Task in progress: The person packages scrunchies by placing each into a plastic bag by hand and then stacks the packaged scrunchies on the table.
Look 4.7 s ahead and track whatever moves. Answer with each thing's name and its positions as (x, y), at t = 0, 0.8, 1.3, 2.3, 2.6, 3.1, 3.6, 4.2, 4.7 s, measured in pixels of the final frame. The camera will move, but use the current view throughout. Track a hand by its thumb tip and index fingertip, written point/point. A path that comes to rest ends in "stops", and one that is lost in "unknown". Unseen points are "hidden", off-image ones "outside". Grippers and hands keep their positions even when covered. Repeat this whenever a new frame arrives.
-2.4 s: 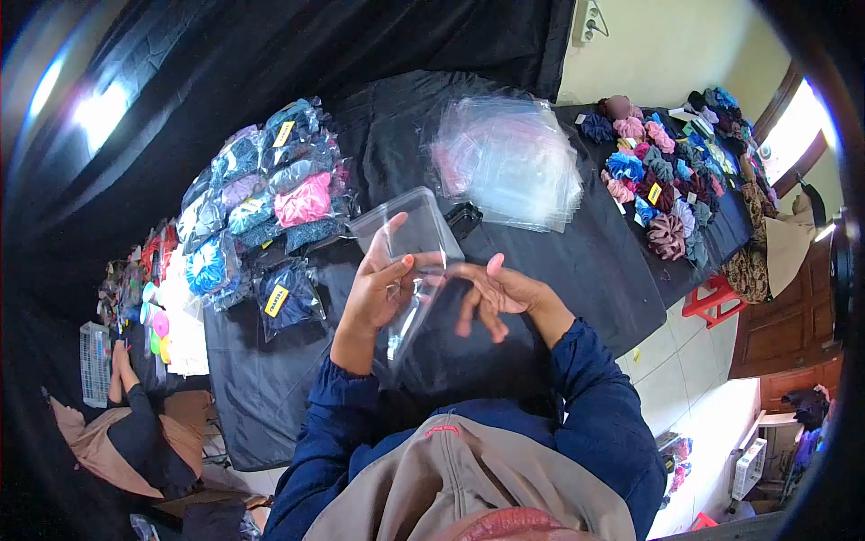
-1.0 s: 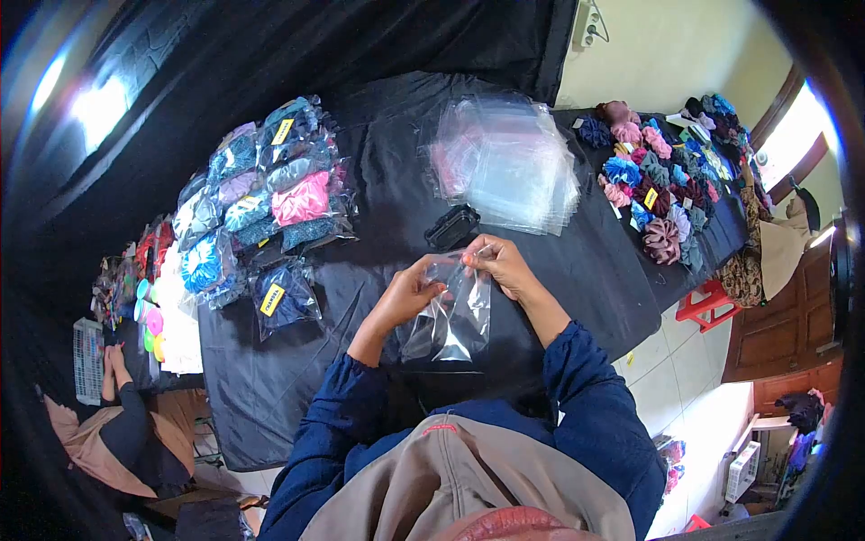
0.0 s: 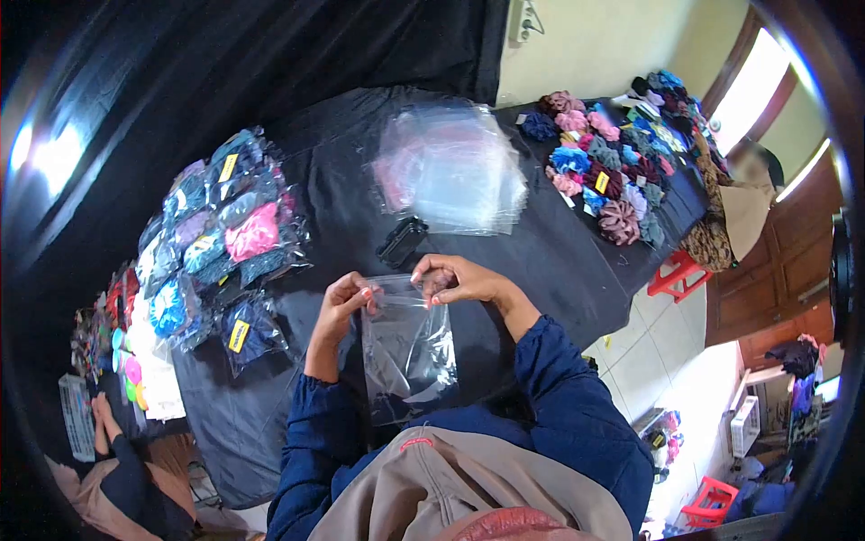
clear plastic bag: (408, 345) (408, 341) (409, 337) (413, 336) (414, 336) (417, 336) (417, 336) (426, 325) (423, 349)
maroon scrunchie with yellow tag: (605, 183) (605, 183) (609, 179) (560, 252) (560, 252) (560, 263) (560, 259) (513, 233) (413, 264)
right hand: (434, 305)/(415, 282) (575, 186)/(574, 186) (590, 187)/(590, 180) (570, 221)/(560, 209) (575, 242)/(566, 222) (566, 266)/(556, 239) (562, 259)/(559, 238) (526, 216)/(514, 203) (417, 277)/(427, 226)

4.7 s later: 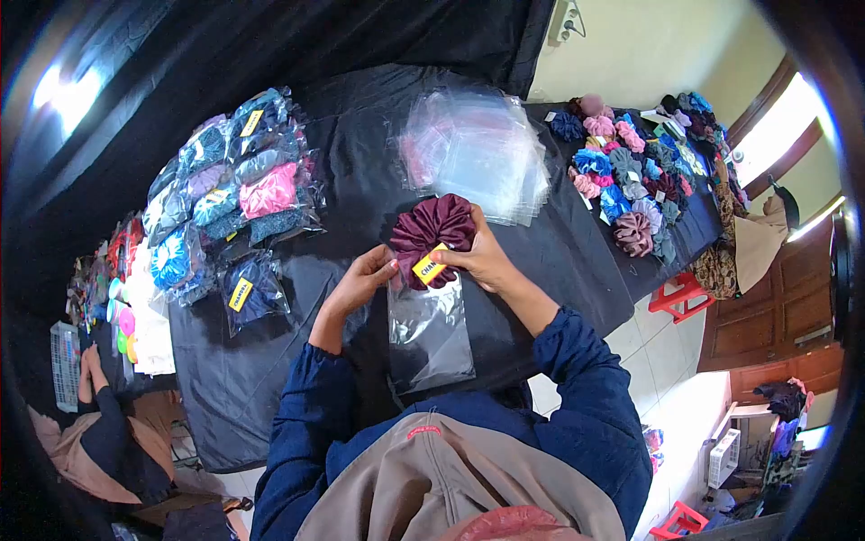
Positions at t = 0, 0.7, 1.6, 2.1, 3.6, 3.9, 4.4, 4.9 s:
clear plastic bag: (430, 329) (442, 314) (422, 294) (432, 302) (400, 201) (395, 201) (374, 210) (364, 200)
maroon scrunchie with yellow tag: (432, 241) (419, 241) (398, 208) (428, 247) (410, 231) (405, 237) (380, 241) (375, 234)
left hand: (398, 262)/(398, 268) (404, 251)/(402, 243) (376, 249)/(382, 261) (395, 250)/(398, 262) (347, 234)/(336, 203) (391, 262)/(370, 211) (381, 248)/(354, 207) (360, 239)/(338, 205)
right hand: (435, 255)/(450, 205) (420, 254)/(438, 207) (408, 213)/(398, 166) (440, 252)/(415, 235) (438, 151)/(443, 139) (428, 170)/(425, 166) (422, 142)/(430, 109) (413, 167)/(420, 171)

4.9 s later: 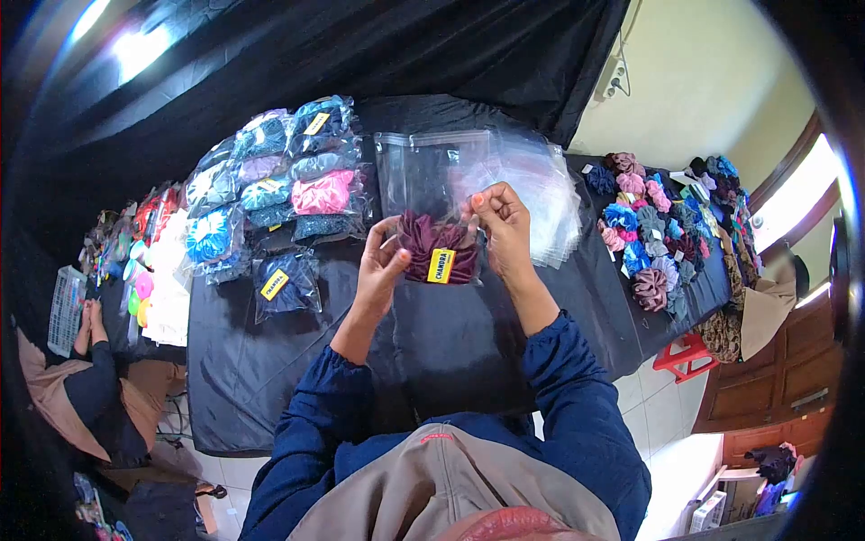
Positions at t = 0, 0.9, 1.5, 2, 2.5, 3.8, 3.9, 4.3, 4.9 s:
clear plastic bag: (435, 216) (406, 250) (386, 274) (382, 255) (295, 268) (271, 252) stops
maroon scrunchie with yellow tag: (437, 249) (406, 261) (387, 277) (382, 255) (295, 268) (271, 252) stops
left hand: (414, 253)/(396, 218) (357, 229)/(364, 236) (350, 233)/(353, 240) (324, 221)/(332, 227) (196, 233)/(190, 229) (340, 301)/(336, 269) (359, 308)/(359, 270) (418, 281)/(423, 242) unknown
right hand: (475, 196)/(479, 201) (452, 225)/(439, 213) (429, 277)/(417, 277) (400, 270)/(418, 231) (317, 264)/(324, 253) (457, 207)/(455, 206) (485, 207)/(488, 200) (518, 216)/(521, 207) (402, 172)/(409, 152)

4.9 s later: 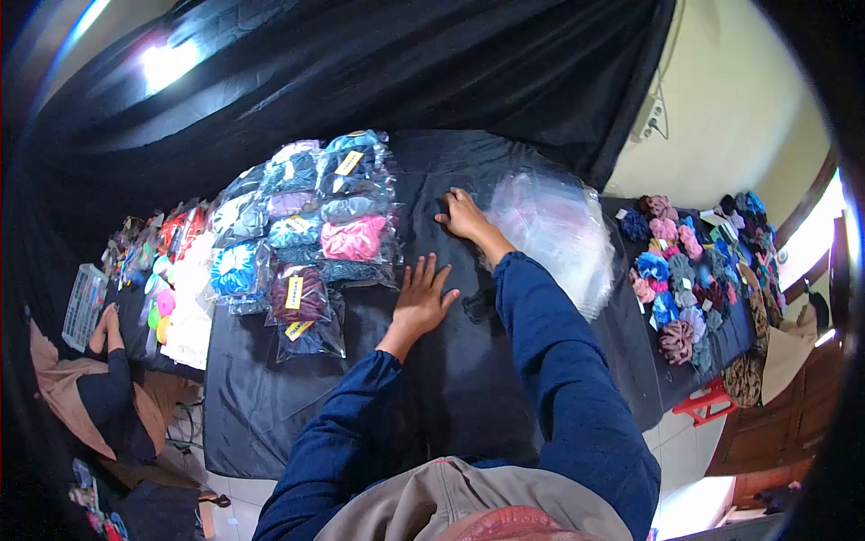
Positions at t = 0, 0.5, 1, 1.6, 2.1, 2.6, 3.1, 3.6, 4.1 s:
right hand: (436, 217)/(443, 195) (411, 188)/(418, 170) (448, 204)/(451, 204) (527, 273)/(527, 261) (528, 273)/(527, 262) (550, 268)/(550, 259) (548, 270)/(548, 262) stops

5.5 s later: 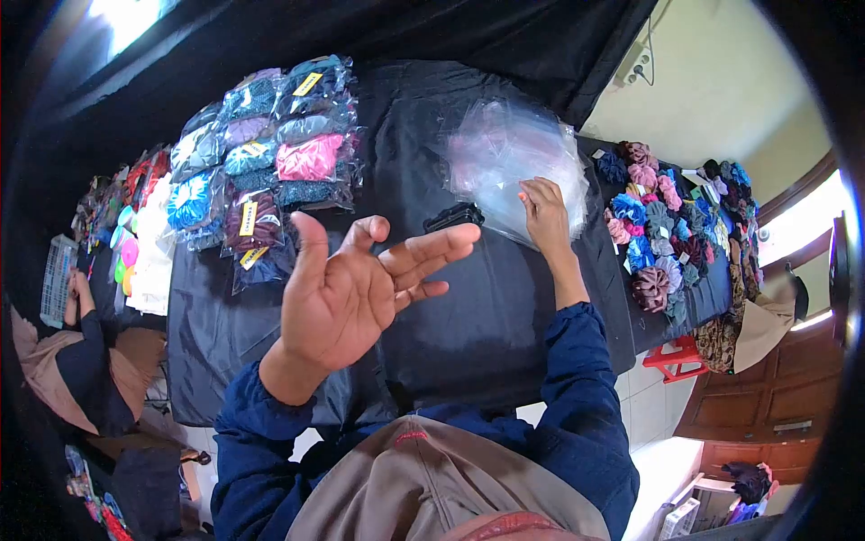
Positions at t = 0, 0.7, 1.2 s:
clear plastic bag: (520, 193) (528, 202) (500, 226)
left hand: (304, 214)/(403, 225) (430, 225)/(434, 233) (393, 179)/(427, 200)
right hand: (523, 196)/(524, 186) (569, 198)/(571, 191) (549, 189)/(542, 193)

